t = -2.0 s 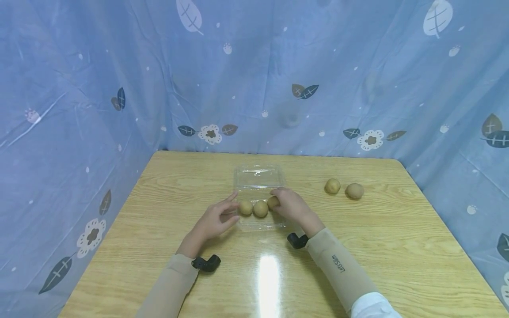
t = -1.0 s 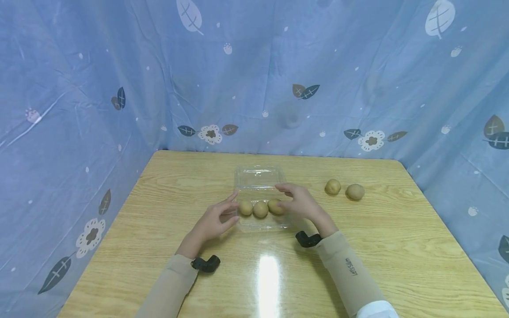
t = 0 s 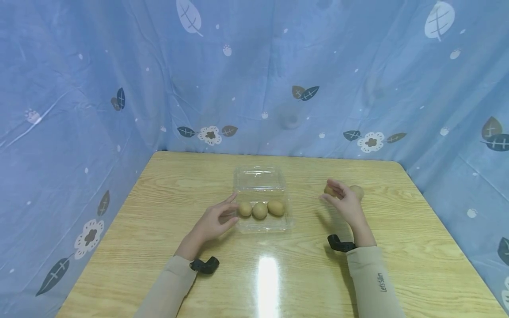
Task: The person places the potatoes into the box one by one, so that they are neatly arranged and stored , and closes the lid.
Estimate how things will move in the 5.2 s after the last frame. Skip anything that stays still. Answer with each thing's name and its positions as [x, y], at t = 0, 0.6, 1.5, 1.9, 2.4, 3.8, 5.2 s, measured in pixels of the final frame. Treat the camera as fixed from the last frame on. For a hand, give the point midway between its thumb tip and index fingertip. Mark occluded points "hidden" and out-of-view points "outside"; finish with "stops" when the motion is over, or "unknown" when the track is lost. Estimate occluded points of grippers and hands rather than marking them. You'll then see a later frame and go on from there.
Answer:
large brown potato: [357, 192] [357, 192] [355, 193] [354, 194] [356, 195] [325, 191] [262, 208]
right hand: [328, 188] [360, 187] [362, 190] [359, 190] [360, 192] [328, 189] [263, 207]

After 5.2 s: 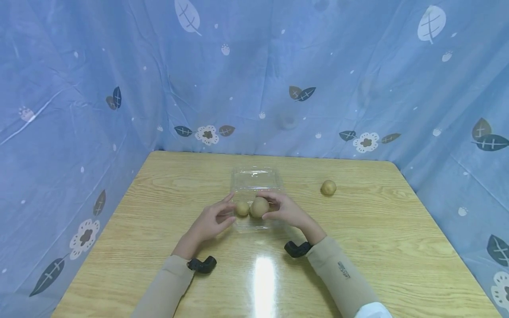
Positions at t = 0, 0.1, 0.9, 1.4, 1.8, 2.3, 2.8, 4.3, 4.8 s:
large brown potato: [259, 208] [258, 209] [249, 217] stops
right hand: [260, 206] [257, 208] [249, 218] [248, 220] [246, 220] [245, 217] [253, 207] [318, 184] [333, 183]

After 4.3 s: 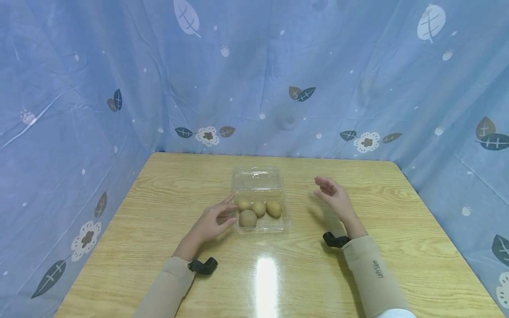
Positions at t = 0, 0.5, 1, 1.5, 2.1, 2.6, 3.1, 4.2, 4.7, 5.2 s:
round yellow potato: [329, 188] [329, 188] [329, 189] [329, 188] [327, 188] [316, 189] [306, 190] [275, 207] [270, 213] [270, 217]
right hand: [318, 185] [334, 183] [336, 185] [333, 185] [329, 186] [318, 187] [307, 189] [276, 207] [270, 214] [270, 218]

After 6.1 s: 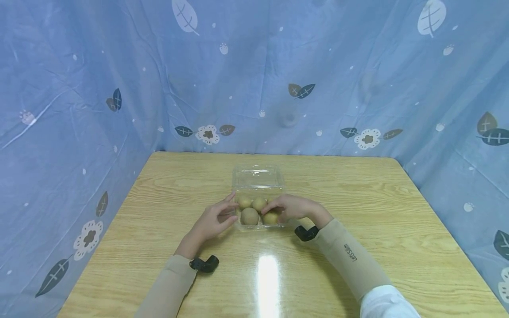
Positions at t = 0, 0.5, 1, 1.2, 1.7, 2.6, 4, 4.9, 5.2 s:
right hand: [272, 219] [270, 210] [280, 191] [283, 187] [290, 180] [288, 177] [287, 170] stops

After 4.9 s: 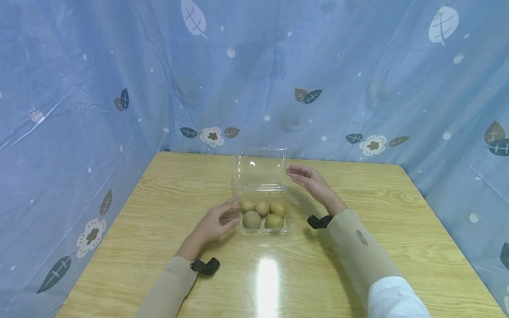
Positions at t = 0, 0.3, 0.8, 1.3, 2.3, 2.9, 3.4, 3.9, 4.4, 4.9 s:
clear plastic box with hinged lid: [262, 194] [263, 195] [263, 196] [264, 198] [264, 207] [264, 209] stops
left hand: [241, 215] [241, 216] [241, 216] [240, 216] [241, 215] [241, 215] [237, 209] [232, 204] [239, 209] [240, 212]
right hand: [292, 171] [293, 173] [295, 178] [297, 183] [300, 196] [299, 201] [299, 203] [299, 205] [297, 208] [295, 212]

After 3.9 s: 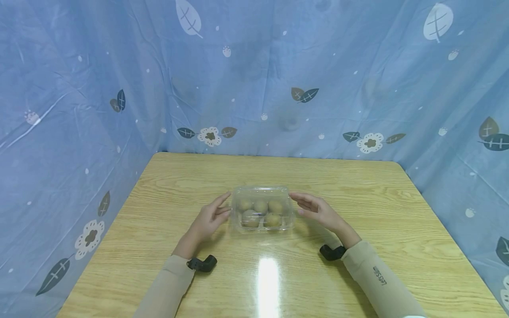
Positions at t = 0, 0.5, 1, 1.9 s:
left hand: [230, 203] [238, 208] [239, 211] [239, 214]
right hand: [296, 203] [295, 206] [293, 211] [291, 212]

